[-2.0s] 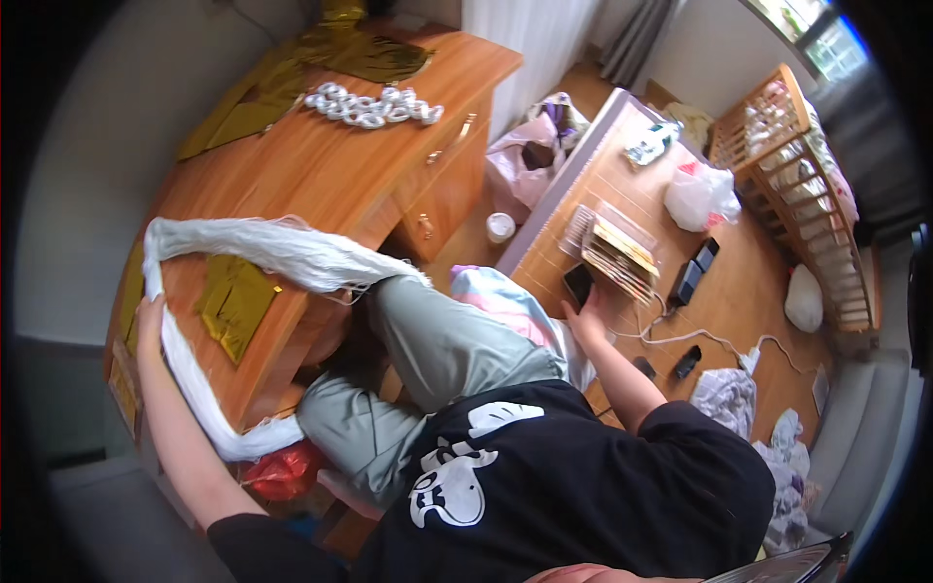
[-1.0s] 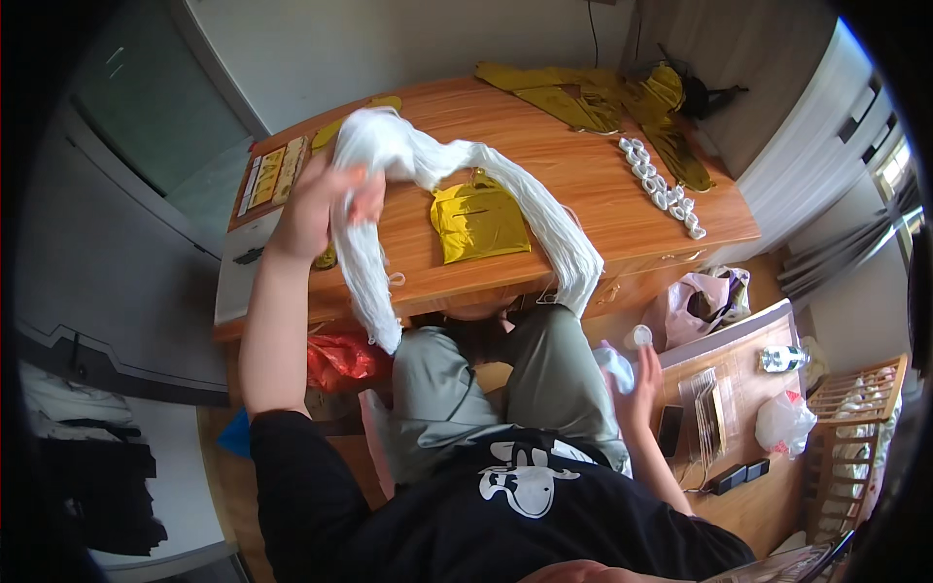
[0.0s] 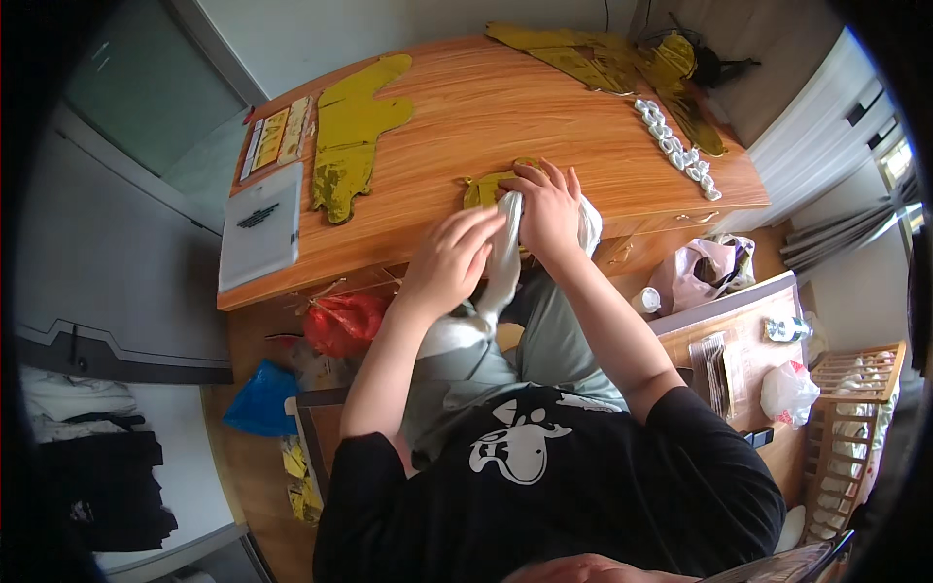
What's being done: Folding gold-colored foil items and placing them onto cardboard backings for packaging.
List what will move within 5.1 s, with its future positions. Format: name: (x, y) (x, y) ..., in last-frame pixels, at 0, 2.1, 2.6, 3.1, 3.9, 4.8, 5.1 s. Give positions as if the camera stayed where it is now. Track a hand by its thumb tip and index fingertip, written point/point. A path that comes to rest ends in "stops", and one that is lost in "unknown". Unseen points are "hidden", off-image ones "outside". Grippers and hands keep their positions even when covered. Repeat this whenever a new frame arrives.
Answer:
bundle of white strings: (506, 248) (189, 295) (189, 289) (225, 357) (525, 339) (514, 365) (524, 344)
left hand: (490, 245)/(502, 218) (117, 220)/(117, 197) (126, 225)/(123, 214) (80, 288)/(91, 269) (360, 375)/(367, 370) (376, 388)/(370, 371) (445, 271)/(434, 242)

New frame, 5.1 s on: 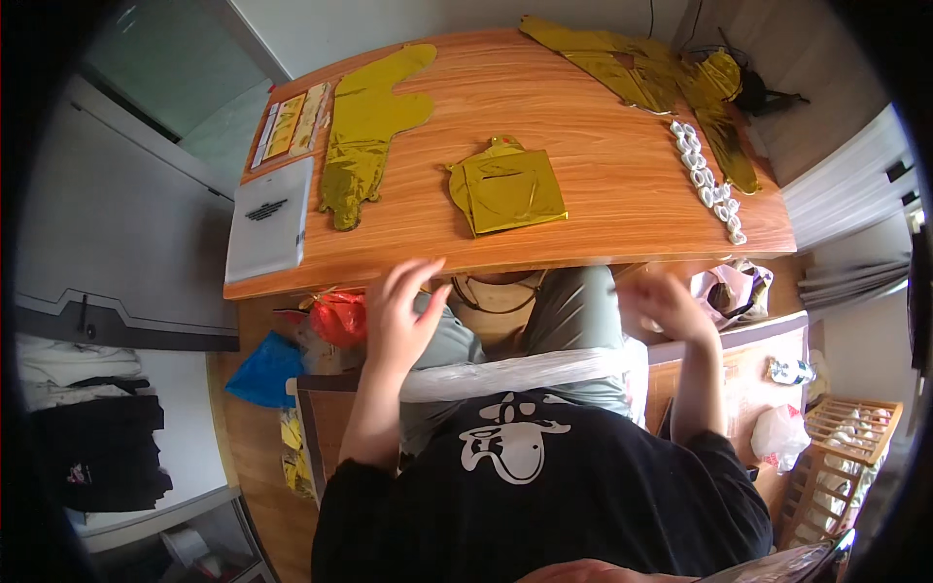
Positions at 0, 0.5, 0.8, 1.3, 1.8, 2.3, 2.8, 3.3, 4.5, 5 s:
folded gold foil balloon: (506, 188) (505, 190) (514, 193) (515, 201) (503, 218) (497, 207) (501, 209) (506, 216) (526, 211) (532, 217)
left hand: (448, 291)/(439, 262) (490, 242)/(477, 214) (487, 239)/(477, 214) (484, 238)/(469, 202) (482, 283)/(488, 245) (486, 283)/(489, 247) (484, 280)/(495, 250) (476, 269)/(477, 259) (486, 167)/(480, 126) (538, 190)/(545, 157)
right hand: (621, 304)/(615, 287) (515, 175)/(522, 138) (513, 182)/(529, 151) (512, 186)/(518, 165) (497, 205)/(499, 181) (523, 254)/(513, 222) (553, 273)/(540, 257) (561, 270)/(555, 262) (560, 151)/(562, 147) (572, 170)/(569, 156)

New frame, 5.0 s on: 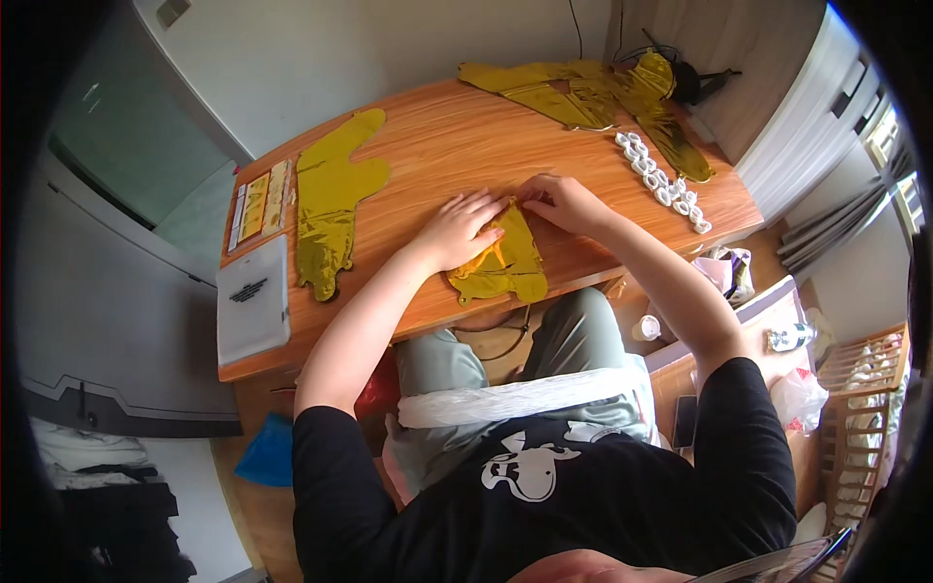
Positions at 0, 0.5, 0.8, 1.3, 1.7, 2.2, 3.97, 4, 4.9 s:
left hand: (500, 232)/(501, 199) (505, 238)/(504, 200) (504, 235)/(506, 199) (500, 236)/(505, 201) (501, 236)/(505, 202) (503, 237)/(507, 202) (509, 236)/(522, 199) (510, 236)/(521, 199) (515, 276)/(523, 201)
right hand: (529, 206)/(523, 193) (539, 220)/(521, 208) (532, 219)/(518, 210) (530, 222)/(516, 216) (536, 225)/(522, 222) (532, 225)/(521, 219) (541, 239)/(524, 231) (542, 240)/(525, 232) (544, 252)/(532, 242)

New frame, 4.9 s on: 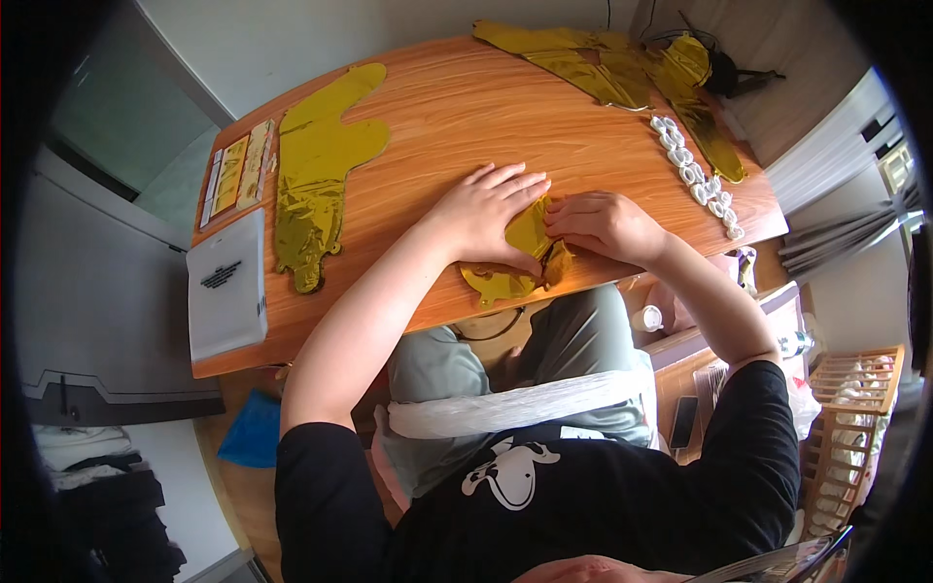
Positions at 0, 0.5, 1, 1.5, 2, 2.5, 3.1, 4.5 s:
folded gold foil balloon: (525, 248) (515, 242) (507, 248) (516, 257) (529, 252) (530, 251) (537, 233) (507, 231)
left hand: (532, 267)/(546, 180) (522, 194)/(540, 157) (512, 217)/(542, 190) (504, 218)/(521, 177) (527, 223)/(540, 182) (522, 218)/(532, 173) (525, 216)/(531, 176) (474, 224)/(509, 171)
right hand: (569, 243)/(556, 231) (545, 227)/(537, 208) (543, 253)/(538, 226) (543, 258)/(541, 224) (543, 237)/(538, 203) (557, 293)/(530, 193) (555, 288)/(535, 268) (534, 223)/(532, 210)

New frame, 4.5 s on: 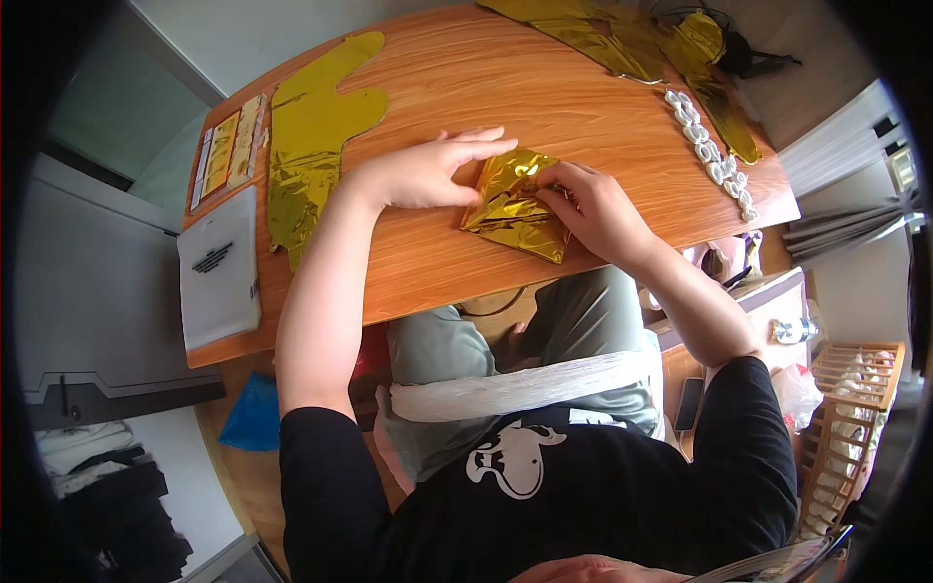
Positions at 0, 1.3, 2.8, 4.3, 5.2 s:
folded gold foil balloon: (516, 204) (534, 207) (537, 193) (532, 202) (541, 202)
left hand: (480, 196)/(518, 140) (524, 217)/(528, 162) (535, 234)/(549, 172) (525, 190)/(553, 155) (516, 203)/(554, 169)
right hand: (544, 195)/(542, 182) (561, 228)/(552, 202) (553, 226)/(553, 206) (565, 195)/(560, 179) (586, 208)/(593, 201)

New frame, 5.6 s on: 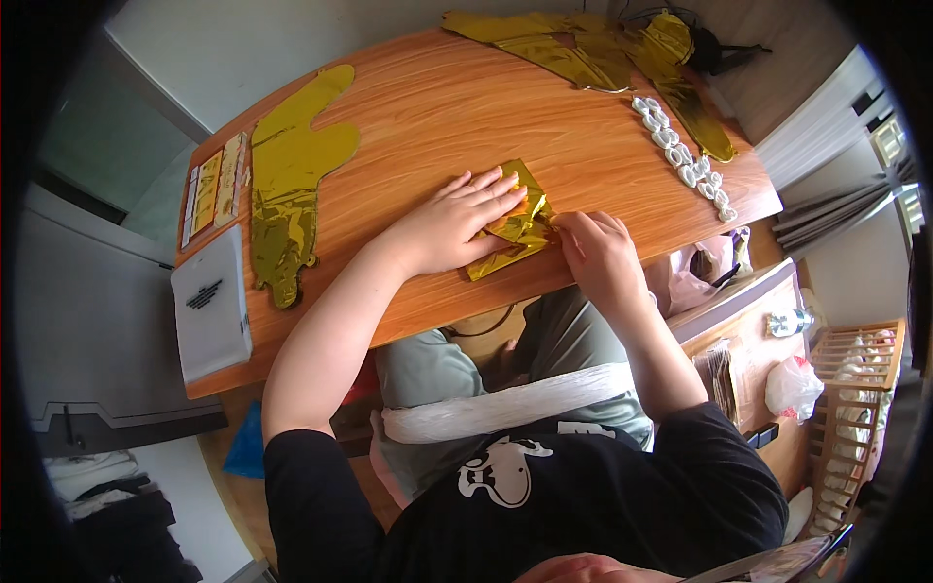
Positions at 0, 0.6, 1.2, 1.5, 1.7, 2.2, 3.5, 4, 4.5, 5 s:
folded gold foil balloon: (513, 223) (517, 223) (514, 225) (515, 227) (516, 226) (519, 227) (501, 224) (486, 219) (478, 211) (479, 211)
left hand: (503, 244)/(524, 191) (508, 232)/(522, 198) (506, 227)/(537, 203) (508, 231)/(542, 206) (512, 234)/(540, 210) (513, 232)/(541, 210) (489, 197)/(497, 132) (458, 226)/(426, 185) (451, 190)/(395, 161) (448, 185)/(407, 160)
right hand: (567, 236)/(560, 224) (574, 240)/(565, 226) (567, 266)/(560, 232) (566, 271)/(560, 240) (570, 265)/(563, 238) (582, 249)/(574, 232) (513, 215)/(508, 184) (500, 198)/(520, 193) (500, 189)/(515, 186) (497, 188)/(514, 186)

